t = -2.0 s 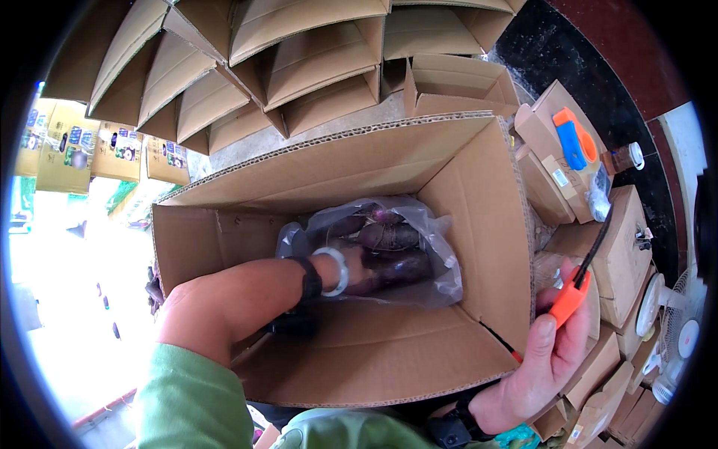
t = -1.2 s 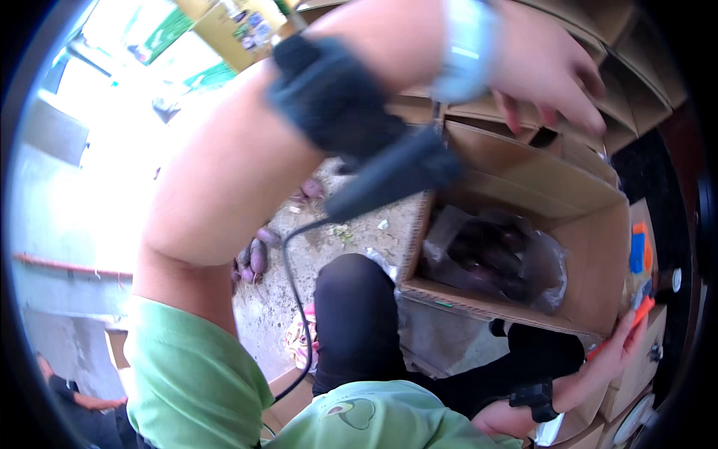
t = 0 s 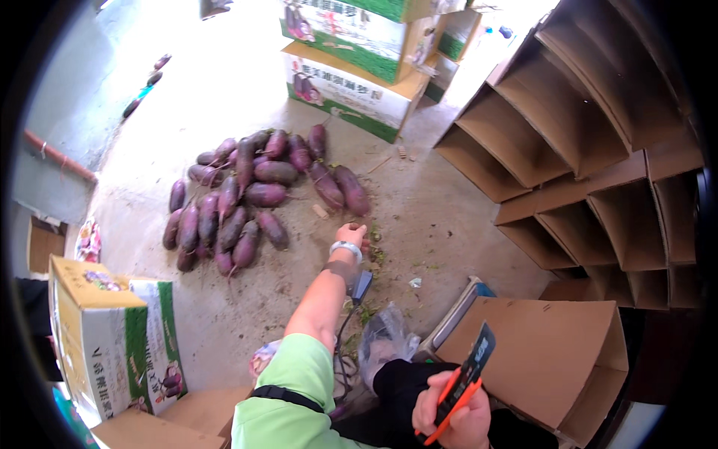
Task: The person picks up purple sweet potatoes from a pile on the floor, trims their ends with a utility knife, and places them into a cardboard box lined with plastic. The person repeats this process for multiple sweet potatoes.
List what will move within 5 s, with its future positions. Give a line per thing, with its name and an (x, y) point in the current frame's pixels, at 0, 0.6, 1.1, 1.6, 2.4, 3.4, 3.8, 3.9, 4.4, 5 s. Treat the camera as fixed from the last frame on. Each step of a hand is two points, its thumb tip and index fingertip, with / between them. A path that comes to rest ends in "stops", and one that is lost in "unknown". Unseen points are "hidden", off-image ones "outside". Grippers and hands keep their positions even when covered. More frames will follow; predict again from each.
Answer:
orange utility knife: (461, 387) (479, 387) (483, 389) (397, 404) (390, 412) (431, 347) (356, 410) (360, 406) (368, 397) (481, 445)
purple sweet potato: (351, 190) (336, 291) (330, 315) (331, 351) (343, 406) (265, 404) (294, 404) (304, 403) (319, 404) (299, 412)
left hand: (358, 223)/(355, 225) (318, 316)/(322, 321) (332, 325)/(313, 309) (329, 336)/(309, 299) (334, 368)/(316, 332) (287, 373)/(248, 329) (304, 373)/(275, 329) (309, 374)/(282, 330) (317, 378)/(297, 337) (299, 394)/(276, 335)
right hand: (464, 412)/(432, 376) (490, 411)/(448, 379) (503, 402)/(462, 372) (400, 421)/(408, 388) (391, 427)/(400, 397) (422, 371)/(429, 342) (365, 425)/(372, 397) (367, 421)/(375, 393) (373, 412)/(382, 385) outside/(501, 423)

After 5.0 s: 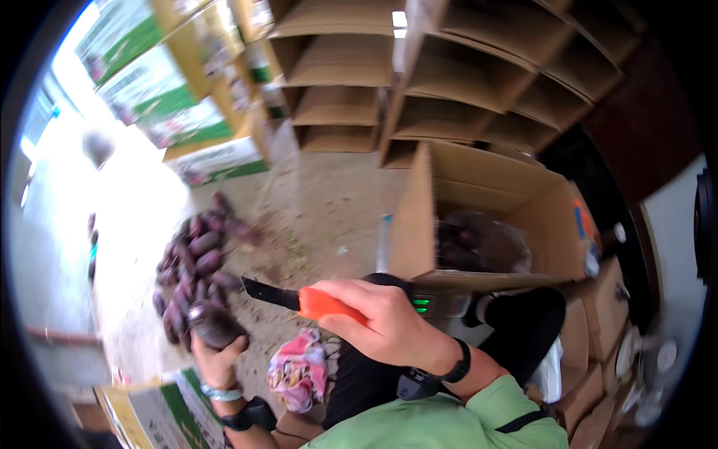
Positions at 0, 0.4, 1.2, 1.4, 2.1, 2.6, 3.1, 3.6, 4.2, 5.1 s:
orange utility knife: (316, 303) (615, 254) (609, 270) (609, 272) (614, 295) (358, 307) (300, 305) (286, 307) (286, 307) (297, 293)
purple sweet potato: (215, 326) (441, 148) (472, 260) (469, 263) hidden hidden hidden hidden hidden hidden
purple sweet potato: (187, 275) (187, 275) (187, 275) (187, 275) (187, 275) (187, 275) (187, 275) (187, 274) (275, 314) hidden
left hand: (242, 338)/(216, 308) (440, 256)/(429, 72) (463, 269)/(460, 255) (458, 268)/(460, 254) (548, 172)/(546, 140) (246, 311)/(243, 308) (226, 305)/(209, 305) (205, 301)/(202, 302) (309, 342)/(310, 339) (254, 231)/(241, 242)
right hand: (331, 318)/(329, 282) (607, 259)/(611, 250) (615, 271)/(603, 262) (613, 274)/(603, 264) (628, 285)/(626, 269) (369, 307)/(341, 305) (298, 305)/(290, 303) (283, 309)/(284, 311) (283, 310)/(285, 313) (297, 295)/(289, 309)

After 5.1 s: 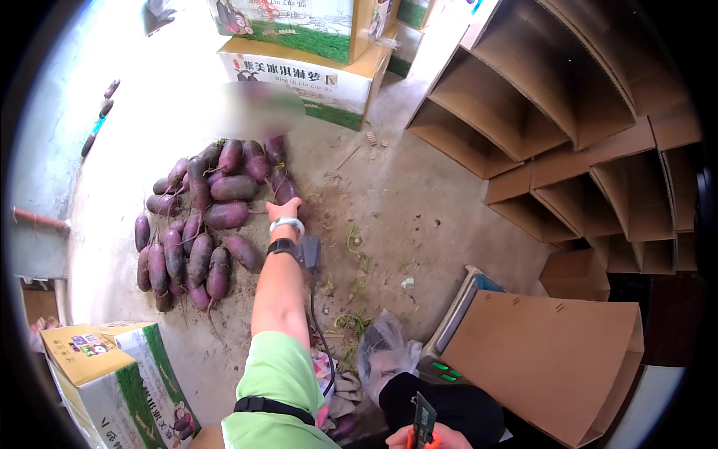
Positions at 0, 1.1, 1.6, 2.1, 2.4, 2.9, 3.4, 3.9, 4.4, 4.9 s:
orange utility knife: (422, 433) outside outside outside outside outside outside outside (630, 427) (617, 430)
purple sweet potato: (285, 189) (295, 290) (300, 278) (284, 321) (282, 395) (321, 444) (325, 444) (289, 441) hidden (549, 363)
left hand: (300, 199)/(274, 202) (284, 318)/(262, 295) (305, 297)/(287, 265) (285, 334)/(288, 293) (294, 417)/(280, 344) outside/(316, 406) outside/(324, 416) outside/(271, 398) unknown
right hand: outside/(388, 436) outside outside outside/(402, 445) outside outside outside outside (633, 429)/(636, 416) (621, 435)/(620, 418)

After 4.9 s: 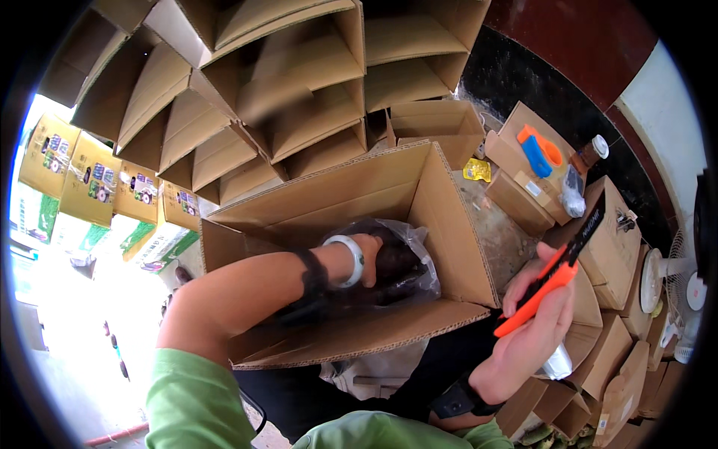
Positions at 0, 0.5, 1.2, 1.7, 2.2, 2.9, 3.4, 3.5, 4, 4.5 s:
orange utility knife: (550, 275) (544, 275) (539, 271) (539, 286) (388, 406) (206, 367) (196, 369) (194, 368) (197, 371) (211, 377)
purple sweet potato: (208, 344) (208, 344) (208, 344) (208, 344) (208, 344) (208, 344) (206, 344) (205, 342) (214, 351) (182, 380)
clear plastic liner bag: (421, 264) (406, 261) (390, 266) (353, 271) stops
left hand: (368, 281)/(377, 244) (375, 258)/(390, 232) (303, 270)/(301, 265) (251, 273)/(264, 243) (227, 363)/(224, 355) (255, 365)/(255, 363) (214, 337)/(218, 348) (214, 334)/(214, 346) (224, 349)/(224, 345) (196, 378)/(197, 363)
right hand: (568, 282)/(543, 247) (562, 274)/(544, 241) (554, 276)/(538, 241) (569, 274)/(560, 238) outside/(372, 376) (201, 364)/(208, 363) (186, 371)/(205, 370) (185, 372)/(205, 371) (188, 373)/(207, 372) (212, 385)/(215, 374)

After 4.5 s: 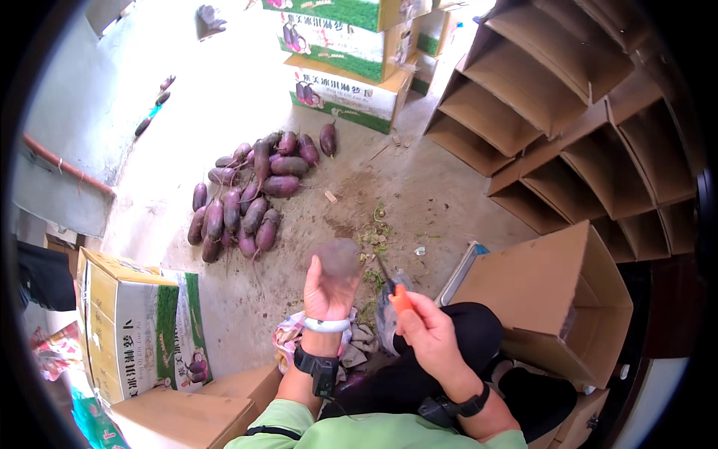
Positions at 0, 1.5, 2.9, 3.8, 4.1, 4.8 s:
orange utility knife: (399, 299) (589, 347) (618, 397) (584, 383) (423, 313) (392, 294)
purple sweet potato: (339, 263) (411, 263) hidden hidden hidden hidden
clear plastic liner bag: (568, 322) (568, 322) (532, 326) (564, 326) stops
left hand: (312, 258)/(329, 245) (308, 228)/(334, 191) (490, 316)/(489, 306) (276, 233)/(273, 227) (271, 270)/(262, 263) (275, 236)/(271, 230)
right hand: (404, 312)/(396, 296) (590, 353)/(590, 328) (621, 404)/(625, 381) (587, 398)/(559, 373) (435, 316)/(406, 308) (401, 296)/(379, 297)

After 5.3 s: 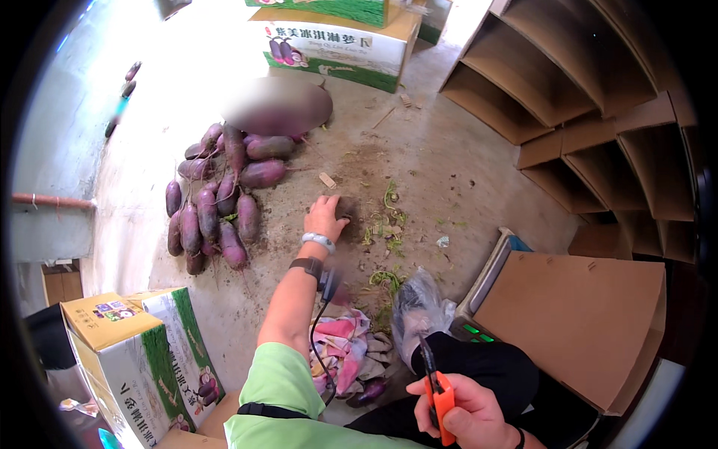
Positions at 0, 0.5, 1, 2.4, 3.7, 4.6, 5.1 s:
orange utility knife: (439, 395) (442, 402) (442, 402) (443, 416) (422, 396) (507, 431) hidden
purple sweet potato: (340, 213) (330, 220) (334, 212) (346, 344) (338, 336) (307, 313) (658, 352)
left hand: (344, 219)/(337, 197) (280, 211)/(276, 213) (343, 229)/(321, 208) (366, 390)/(353, 351) (359, 383)/(345, 334) (303, 343)/(331, 317) unknown
right hand: (460, 416)/(414, 382) (457, 426)/(419, 388) (457, 425)/(424, 393) (446, 431)/(457, 397) (430, 410)/(438, 378) (512, 445)/(523, 402) unknown

